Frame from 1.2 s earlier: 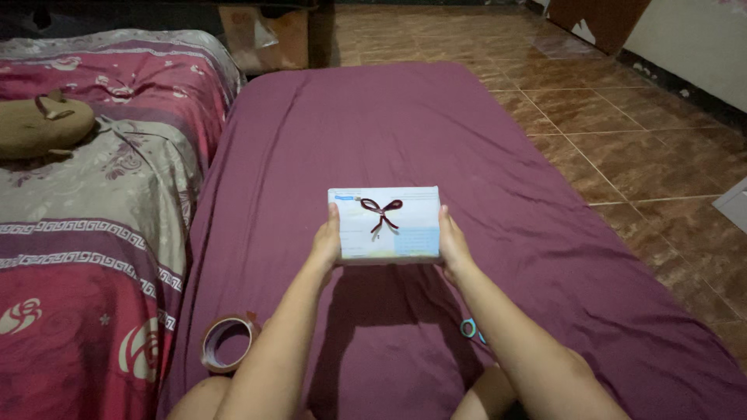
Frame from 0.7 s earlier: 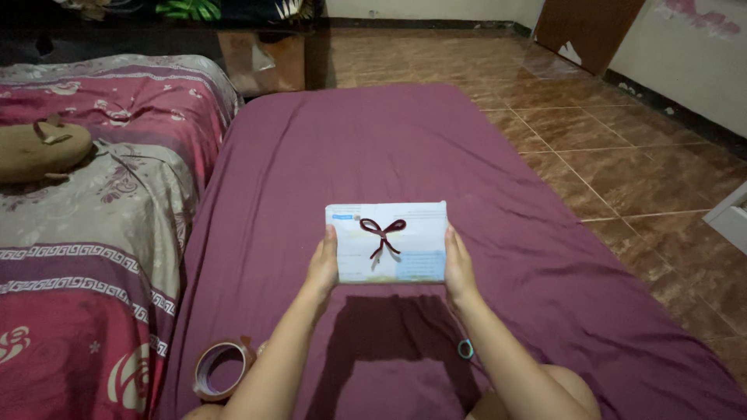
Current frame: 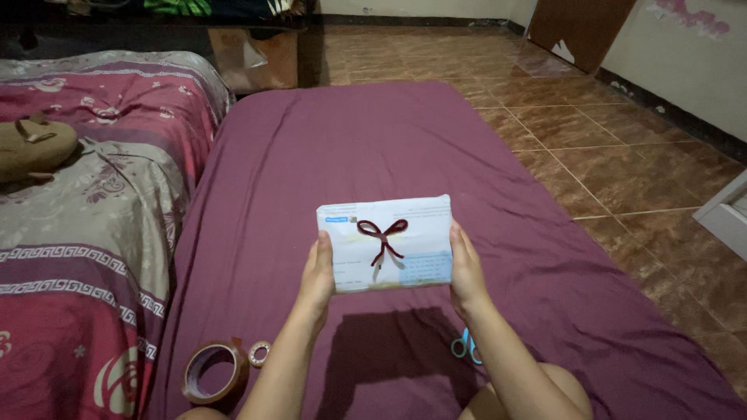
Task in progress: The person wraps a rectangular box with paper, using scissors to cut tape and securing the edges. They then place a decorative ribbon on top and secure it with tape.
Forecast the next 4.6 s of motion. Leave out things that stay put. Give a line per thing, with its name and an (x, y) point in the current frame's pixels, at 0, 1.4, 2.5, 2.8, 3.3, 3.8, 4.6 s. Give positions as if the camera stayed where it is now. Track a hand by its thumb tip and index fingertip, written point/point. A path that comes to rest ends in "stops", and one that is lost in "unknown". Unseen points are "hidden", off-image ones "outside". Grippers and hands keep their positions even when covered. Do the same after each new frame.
paper-wrapped box with ribbon bow: (385, 244) (389, 217) (373, 301) stops
large brown tape roll: (215, 372) (215, 372) (215, 372) (215, 372) (213, 363) (288, 293) (288, 295)
blue-handled scissors: (466, 343) (466, 343) (466, 343) (466, 343) (465, 334) (430, 294) (427, 303)
small clear tape roll: (259, 352) (259, 352) (259, 352) (259, 352) (259, 352) (295, 354) (343, 356)
left hand: (320, 232)/(335, 232) (275, 221)/(310, 201) (333, 290)/(321, 286) (244, 358)/(224, 352) (247, 376)/(229, 379) (307, 317)/(298, 311) (352, 363)/(338, 351)
right hand: (457, 227)/(441, 216) (509, 208)/(455, 194) (422, 281)/(413, 280) (471, 331)/(501, 305) (465, 349)/(489, 327) (432, 300)/(441, 293) (454, 328)/(455, 312)

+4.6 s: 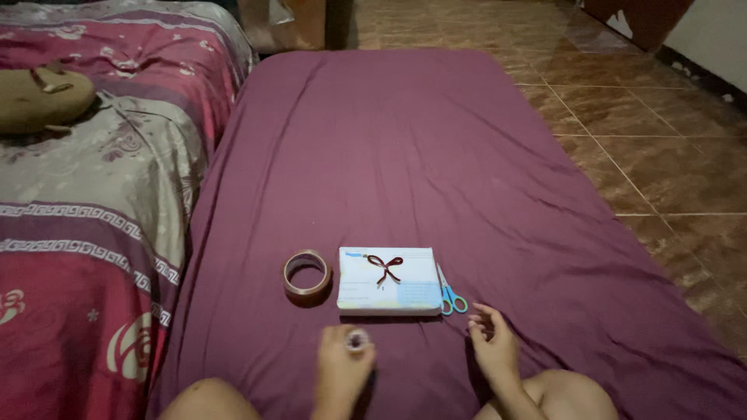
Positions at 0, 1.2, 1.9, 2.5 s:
small clear tape roll: (356, 341) (373, 333) stops
left hand: (364, 344)/(351, 331) (255, 283)/(314, 247) (380, 271)/(351, 241) (346, 279)/(319, 232)
right hand: (471, 319)/(474, 303) (544, 276)/(482, 255) (444, 274)/(468, 234) (477, 278)/(511, 233)

